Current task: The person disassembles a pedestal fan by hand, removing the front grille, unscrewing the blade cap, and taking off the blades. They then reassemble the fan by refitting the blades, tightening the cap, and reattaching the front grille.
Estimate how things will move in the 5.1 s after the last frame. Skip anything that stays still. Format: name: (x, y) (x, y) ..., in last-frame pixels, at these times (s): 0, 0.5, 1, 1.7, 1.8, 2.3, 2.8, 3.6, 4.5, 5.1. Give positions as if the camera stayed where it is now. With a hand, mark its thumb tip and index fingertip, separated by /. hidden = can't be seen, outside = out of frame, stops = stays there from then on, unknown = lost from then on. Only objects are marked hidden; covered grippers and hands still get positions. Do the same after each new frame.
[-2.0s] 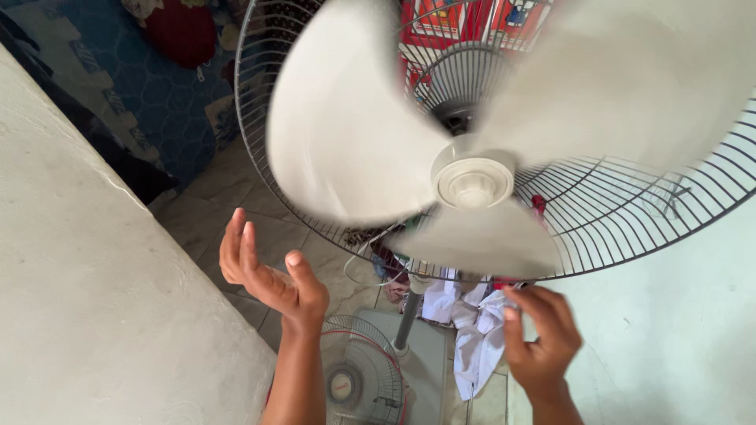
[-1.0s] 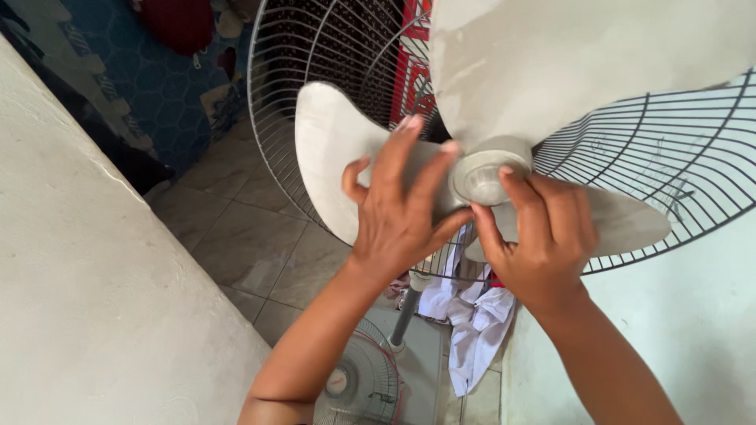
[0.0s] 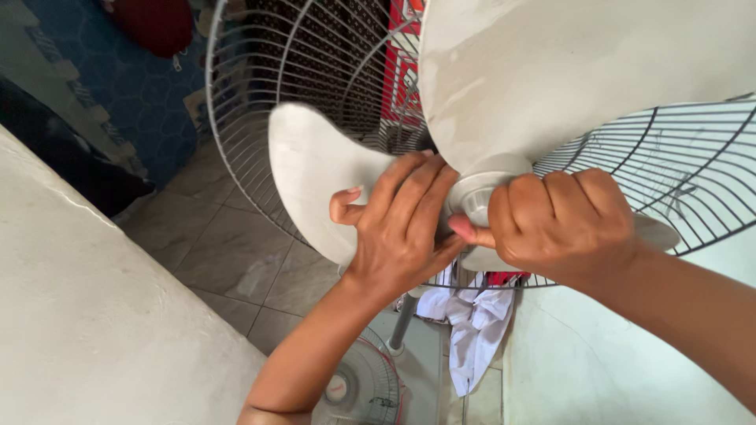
wire front fan grille with logo disc: (337, 387) (337, 387) (337, 387) (336, 387) (336, 388) (339, 401) outside outside (488, 347) (524, 296)
left hand: (463, 218)/(449, 168) (450, 293)/(416, 241) (326, 376)/(320, 360) outside outside outside outside outside/(222, 402) (274, 291)/(256, 249) (358, 280)/(280, 211)
right hand: (455, 210)/(538, 224) (476, 317)/(510, 292) (385, 361)/(381, 346) (392, 405)/(400, 390) (393, 406)/(398, 389) (408, 406)/(409, 395) (439, 368)/(435, 357) (485, 384)/(499, 326) (595, 326)/(621, 297) (616, 323)/(617, 284)

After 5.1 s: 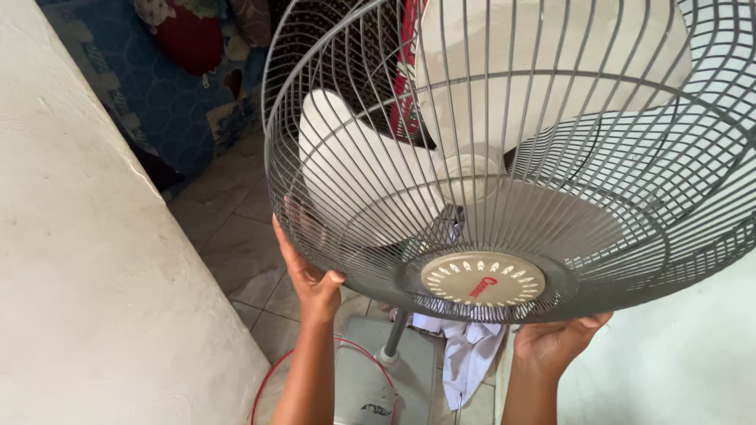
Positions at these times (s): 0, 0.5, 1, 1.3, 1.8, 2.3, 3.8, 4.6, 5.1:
wire front fan grille with logo disc: (482, 279) (466, 266) (452, 256) (453, 252) (452, 251) (462, 248) (474, 240) (473, 247) (466, 246)
left hand: (345, 278)/(275, 215) (321, 270)/(258, 211) (309, 261)/(252, 205) (310, 255)/(251, 199) (308, 254)/(257, 197) (311, 255)/(269, 199) (302, 248)/(290, 210) (297, 250)/(285, 209) (296, 247)/(288, 206)
right hand: (593, 321)/(596, 285) (553, 313)/(598, 271) (542, 303)/(594, 265) (542, 303)/(595, 264) (542, 303)/(596, 265) (550, 304)/(597, 261) (559, 308)/(574, 265) (565, 309)/(581, 268) (560, 311)/(586, 268)

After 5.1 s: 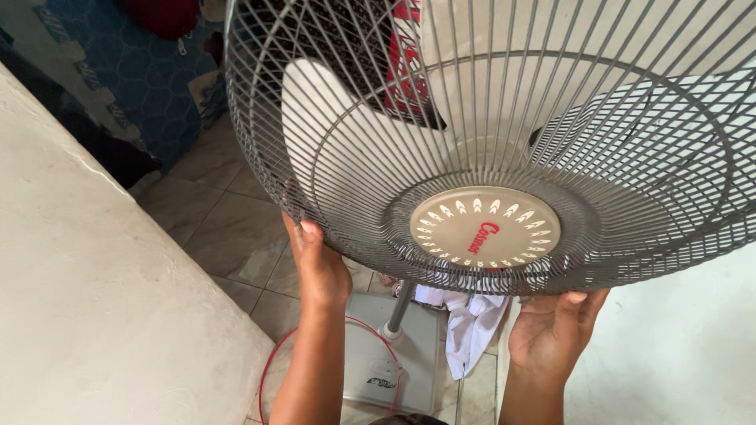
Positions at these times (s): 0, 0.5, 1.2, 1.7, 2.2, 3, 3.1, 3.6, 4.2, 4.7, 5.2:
left hand: (307, 226)/(295, 182) (319, 232)/(302, 191) (337, 248)/(302, 189) (334, 242)/(294, 187) (325, 250)/(319, 183) (331, 253)/(320, 189) (330, 252)/(320, 189) (326, 253)/(318, 192) (325, 253)/(319, 192) (323, 252)/(318, 198) (321, 265)/(318, 207)
right hand: (578, 295)/(604, 251) (582, 287)/(598, 245) (579, 287)/(601, 240) (580, 285)/(584, 242) (580, 286)/(588, 241) (586, 278)/(590, 233) (586, 279)/(588, 235) (581, 280)/(588, 239) (586, 284)/(579, 251) (507, 290)/(534, 251) (520, 296)/(531, 250)

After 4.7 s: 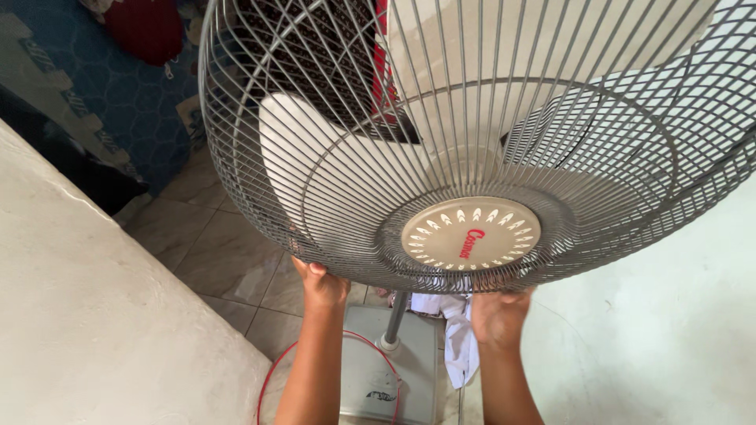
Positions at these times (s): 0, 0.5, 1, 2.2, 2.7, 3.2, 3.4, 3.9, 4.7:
wire front fan grille with logo disc: (470, 235) (483, 228) (489, 227) (495, 234) (490, 234) (487, 234) (491, 233) (491, 235) (506, 234)
left hand: (315, 267)/(308, 213) (314, 280)/(308, 222) (355, 286)/(340, 244) (351, 283)/(355, 248) (351, 288)/(347, 239) (350, 280)/(351, 239) (351, 281)/(351, 241) (350, 278)/(359, 239) (358, 282)/(360, 235)
right hand: (498, 295)/(522, 255) (511, 300)/(519, 253) (510, 294)/(520, 252) (512, 297)/(521, 268) (511, 301)/(528, 263) (511, 303)/(525, 271) (512, 300)/(519, 289) (511, 300)/(525, 280) (516, 296)/(534, 258)

